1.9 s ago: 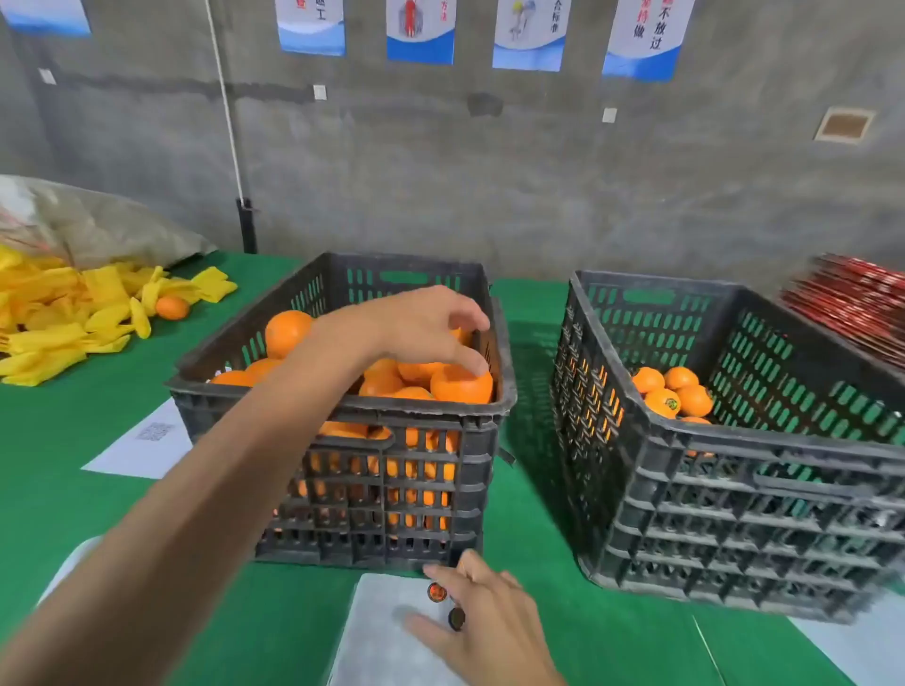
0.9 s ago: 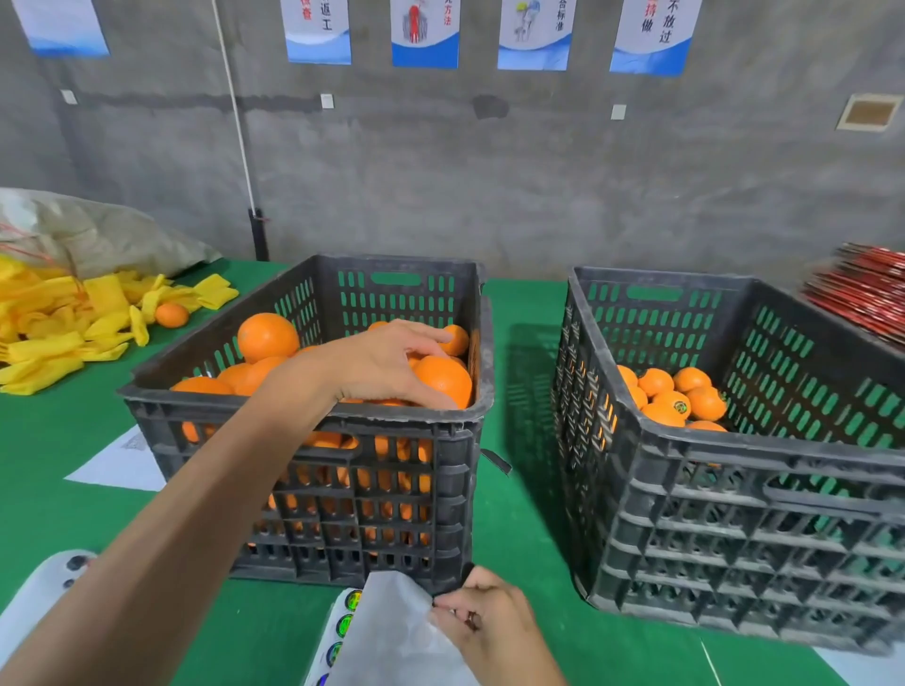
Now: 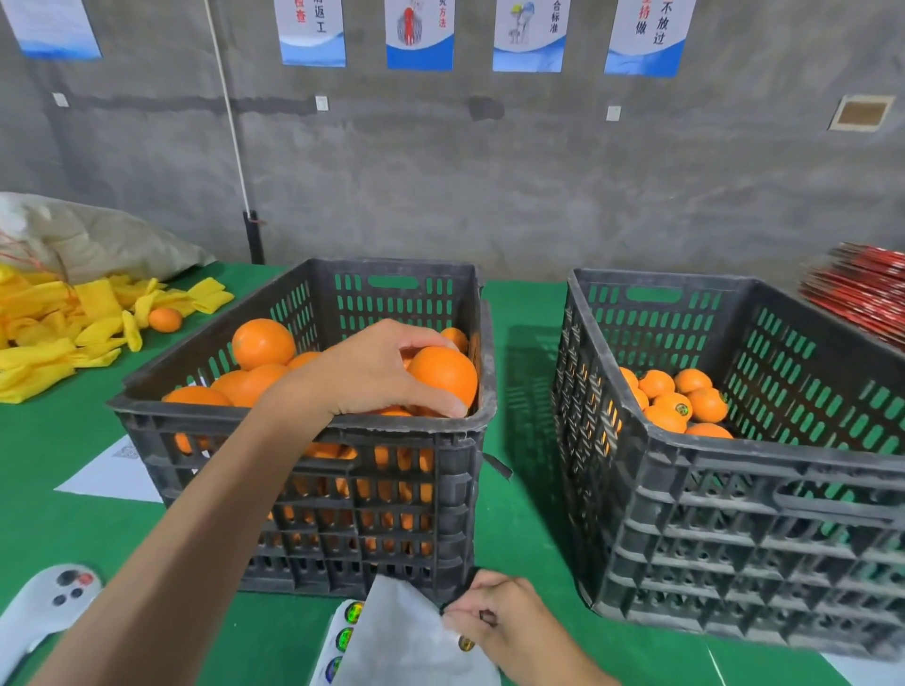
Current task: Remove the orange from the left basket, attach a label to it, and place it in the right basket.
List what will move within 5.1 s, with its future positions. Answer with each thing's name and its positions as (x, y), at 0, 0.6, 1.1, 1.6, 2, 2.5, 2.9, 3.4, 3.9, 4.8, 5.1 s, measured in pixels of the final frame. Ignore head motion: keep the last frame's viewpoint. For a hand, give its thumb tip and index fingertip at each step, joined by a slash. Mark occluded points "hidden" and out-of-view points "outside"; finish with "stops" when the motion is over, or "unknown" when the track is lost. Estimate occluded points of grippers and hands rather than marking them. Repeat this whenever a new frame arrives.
orange: (441, 379) (442, 377) (443, 367) (454, 332) (443, 319) (547, 305) (698, 364) hidden hidden hidden hidden
orange: hidden hidden hidden hidden hidden hidden (412, 360) (416, 327) (416, 332) stops
nearly empty sticker sheet: (410, 648) (423, 662) (415, 653) (415, 653) (415, 653) (415, 653) (415, 653) (415, 653) outside outside outside
round sticker: hidden hidden (498, 536) (500, 291) (468, 297) hidden hidden hidden hidden hidden hidden
left hand: (465, 409)/(465, 349) (467, 406)/(465, 345) (471, 388)/(460, 343) (471, 337)/(462, 308) (456, 305)/(457, 305) (433, 311)/(433, 319) (442, 375)/(413, 325) (454, 333)/(414, 290) (452, 336)/(416, 290) (455, 349)/(426, 297) (455, 351)/(427, 297)
right hand: (439, 620)/(431, 608) (458, 607)/(461, 619) (499, 540)/(507, 547) (521, 293)/(517, 304) (482, 341)/(481, 295) (529, 336)/(577, 268) (689, 362)/(717, 325) (469, 565)/(486, 568) (459, 630)/(452, 607) (457, 614)/(449, 615) (461, 606)/(462, 624)

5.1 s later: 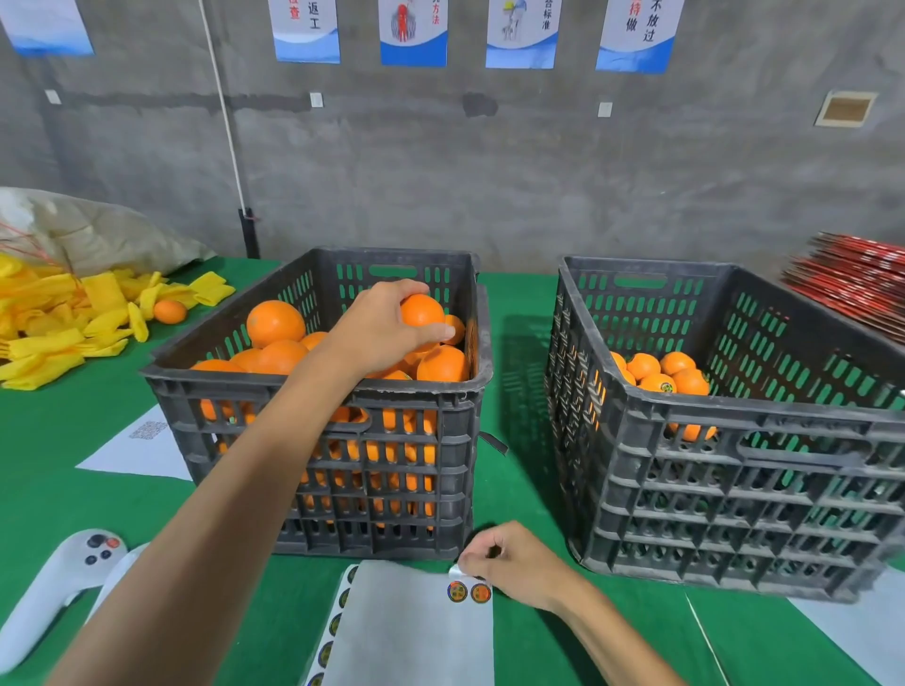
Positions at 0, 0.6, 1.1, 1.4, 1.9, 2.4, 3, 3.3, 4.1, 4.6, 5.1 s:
orange: (421, 317) (443, 306) (434, 300) (490, 281) hidden hidden hidden hidden hidden hidden hidden
orange: hidden hidden hidden hidden hidden (435, 313) (454, 315) stops
nearly empty sticker sheet: (414, 636) (420, 591) (420, 591) (420, 591) (420, 591) (420, 591) (402, 641) (398, 635) (459, 626) (483, 637) (494, 640)
round sticker: (457, 569) (523, 330) hidden hidden hidden hidden hidden hidden hidden hidden hidden
left hand: (454, 328)/(427, 280) (468, 286)/(456, 286) (438, 243)/(406, 319) (409, 249)/(435, 275) (422, 396)/(401, 388) (460, 309)/(438, 287) (473, 299)/(448, 279) stops
right hand: (461, 563)/(463, 578) (535, 336)/(530, 347) (424, 324)/(449, 276) (480, 294)/(519, 254) (652, 312)/(669, 290) (491, 521)/(498, 533) (482, 612)/(470, 569) (479, 598)/(472, 578) (506, 571)/(505, 545) (521, 572)/(514, 554) (519, 573)/(518, 564)

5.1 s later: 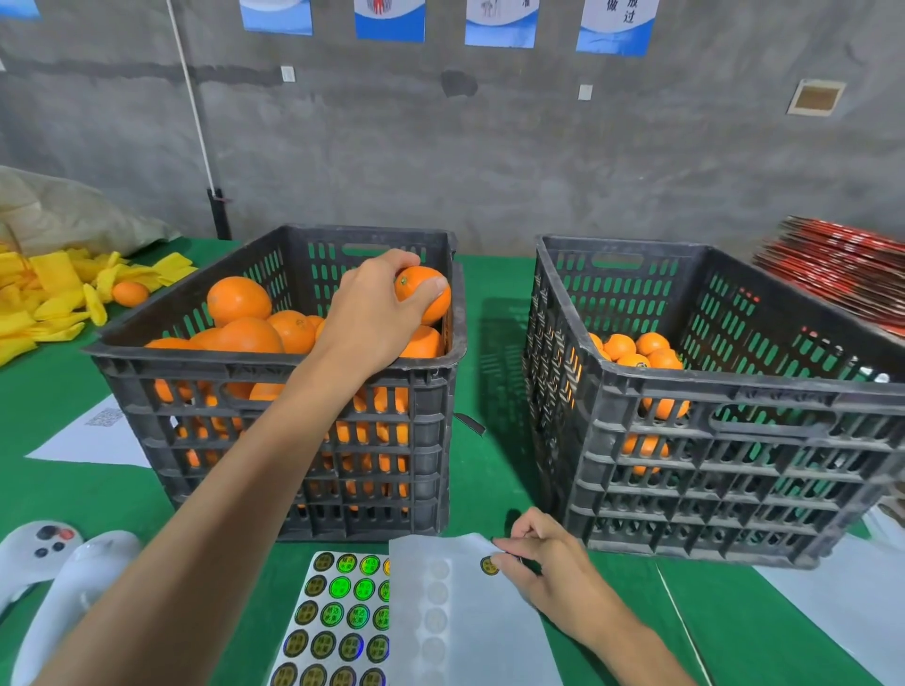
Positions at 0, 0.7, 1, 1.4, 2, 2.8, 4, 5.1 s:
orange: (421, 294) (421, 293) (421, 292) (423, 294) (428, 287) (457, 275) hidden hidden
orange: (419, 345) (419, 345) (419, 345) (419, 345) (419, 345) (419, 345) (515, 364) (482, 523)
nearly empty sticker sheet: (467, 617) (488, 626) (471, 611) (472, 591) (465, 656) stops
round sticker: hidden hidden hidden hidden (495, 398) (463, 279) hidden hidden
left hand: (444, 273)/(417, 251) (442, 273)/(418, 251) (442, 272)/(418, 250) (440, 272)/(416, 255) (438, 262)/(422, 247) (432, 251)/(445, 229) (547, 387)/(514, 300) (498, 517)/(467, 486)
right hand: (494, 551)/(493, 542) (510, 558)/(504, 548) (522, 560)/(524, 572) (519, 534)/(523, 540) (503, 398)/(493, 399) (452, 281)/(476, 245) (500, 442)/(520, 389) (504, 572)/(498, 556)

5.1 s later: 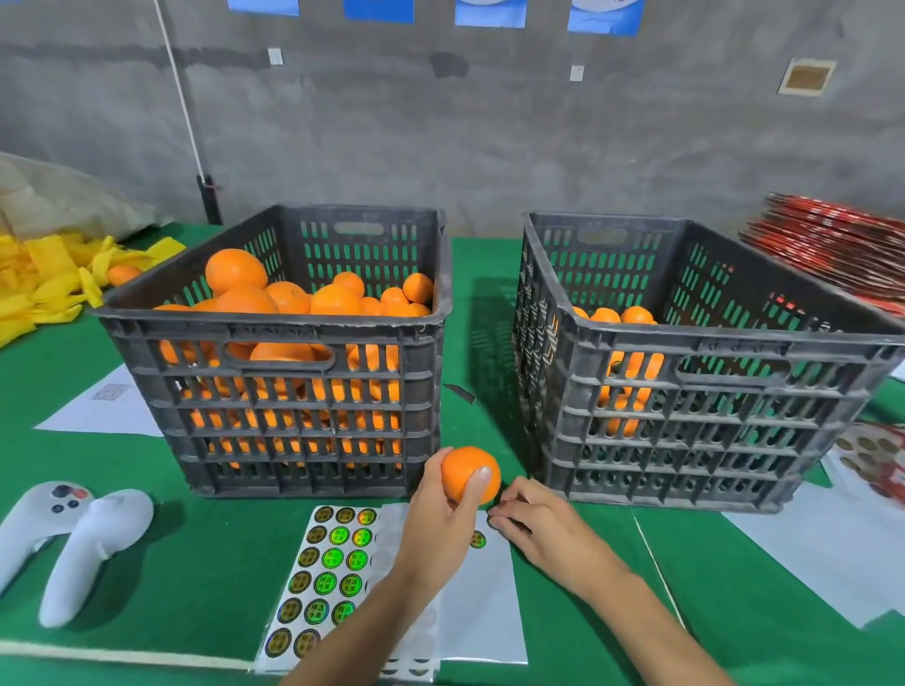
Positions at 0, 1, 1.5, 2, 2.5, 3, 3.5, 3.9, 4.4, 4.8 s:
orange: (470, 475) (469, 476) (470, 476) (470, 476) (470, 477) (478, 459) (588, 237) hidden hidden hidden
orange: hidden hidden hidden hidden hidden hidden hidden hidden (421, 245) (474, 464)
round sticker: hidden (494, 518) (495, 519) (493, 518) (497, 495) (504, 469) hidden hidden hidden hidden
left hand: (484, 469)/(456, 445) (481, 469)/(453, 443) (480, 470)/(452, 443) (480, 469)/(452, 445) (481, 470)/(452, 443) (478, 453)/(469, 419) (483, 238)/(506, 204) (355, 322)/(363, 299) (435, 242)/(427, 209) (471, 453)/(475, 429)
right hand: (491, 521)/(486, 509) (496, 521)/(488, 508) (496, 520)/(489, 506) (500, 526)/(489, 513) (503, 506)/(506, 511) (504, 465)/(512, 426) (573, 269)/(613, 200) (591, 312)/(569, 292) (480, 379)/(478, 336) (482, 492)/(473, 480)

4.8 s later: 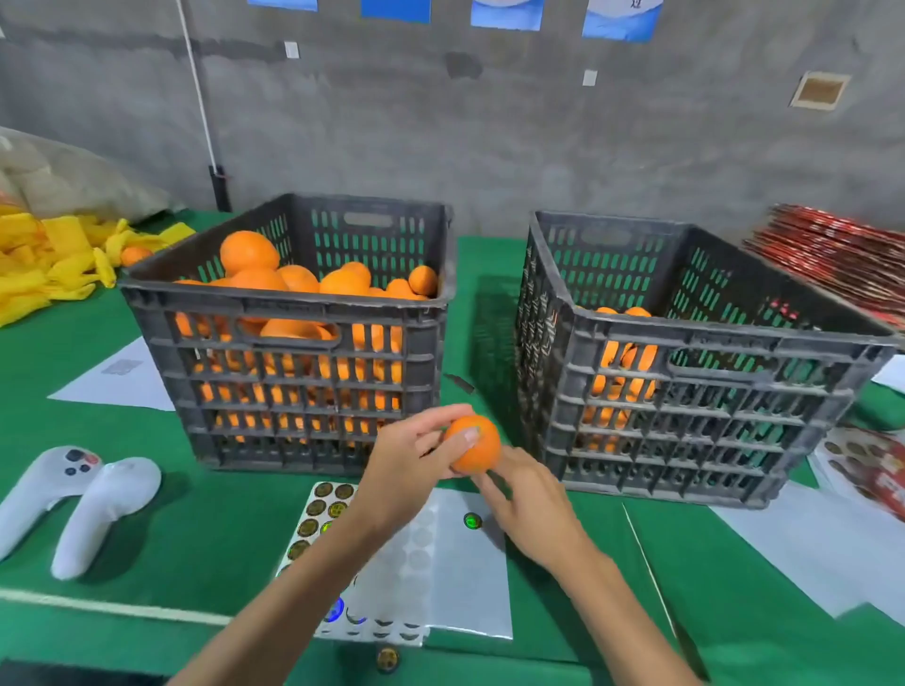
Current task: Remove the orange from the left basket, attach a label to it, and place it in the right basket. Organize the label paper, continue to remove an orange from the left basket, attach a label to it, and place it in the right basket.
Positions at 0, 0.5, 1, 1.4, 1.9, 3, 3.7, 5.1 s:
orange: (471, 444) (440, 480) (449, 472) (486, 349) hidden hidden hidden hidden
nearly empty sticker sheet: (436, 560) (437, 563) (433, 536) (433, 536) (433, 536) (556, 563) (581, 553) (581, 553)
full sticker sheet: (322, 537) (322, 537) (322, 537) (322, 537) (322, 537) (322, 537) (394, 550) (498, 548)
stack of sticker sheets: hidden hidden hidden hidden hidden (360, 588) (360, 588) (342, 557)
round sticker: (472, 521) (469, 522) (489, 451) hidden hidden hidden hidden hidden
left hand: (469, 434)/(473, 411) (438, 462)/(439, 453) (449, 450)/(447, 441) (466, 326)/(488, 322) (428, 225)/(436, 211) (405, 543)/(388, 474) (415, 503)/(411, 473) (441, 583)/(432, 479)
right hand: (478, 474)/(470, 463) (457, 528)/(459, 506) (494, 453)/(490, 458) (476, 383)/(500, 329) (600, 260)/(600, 233) (567, 525)/(563, 537) (422, 488)/(461, 515) (508, 516)/(503, 490)

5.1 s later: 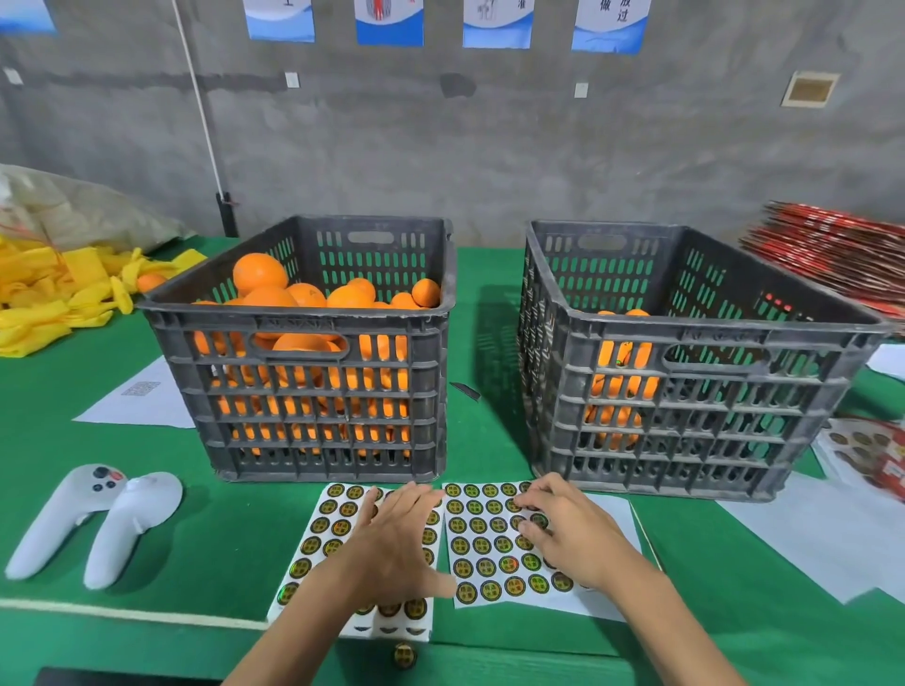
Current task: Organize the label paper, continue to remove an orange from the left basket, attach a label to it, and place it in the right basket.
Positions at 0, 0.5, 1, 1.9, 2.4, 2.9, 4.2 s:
orange: hidden hidden hidden (384, 247) (465, 269) (517, 251) hidden
stack of sticker sheets: (358, 559) (310, 555) (316, 534) stops
round sticker: hidden hidden hidden (479, 453) (496, 268) hidden hidden
left hand: (454, 583)/(442, 483) (404, 537)/(409, 463) (403, 278)/(421, 267) (405, 262)/(385, 226) (491, 261)/(474, 234) (445, 208)/(455, 248) (394, 341)/(364, 319)
right hand: (517, 516)/(511, 492) (435, 529)/(447, 487) (451, 504)/(451, 507) (491, 450)/(484, 467) (504, 269)/(503, 279) (497, 270)/(548, 240) (443, 501)/(444, 483)

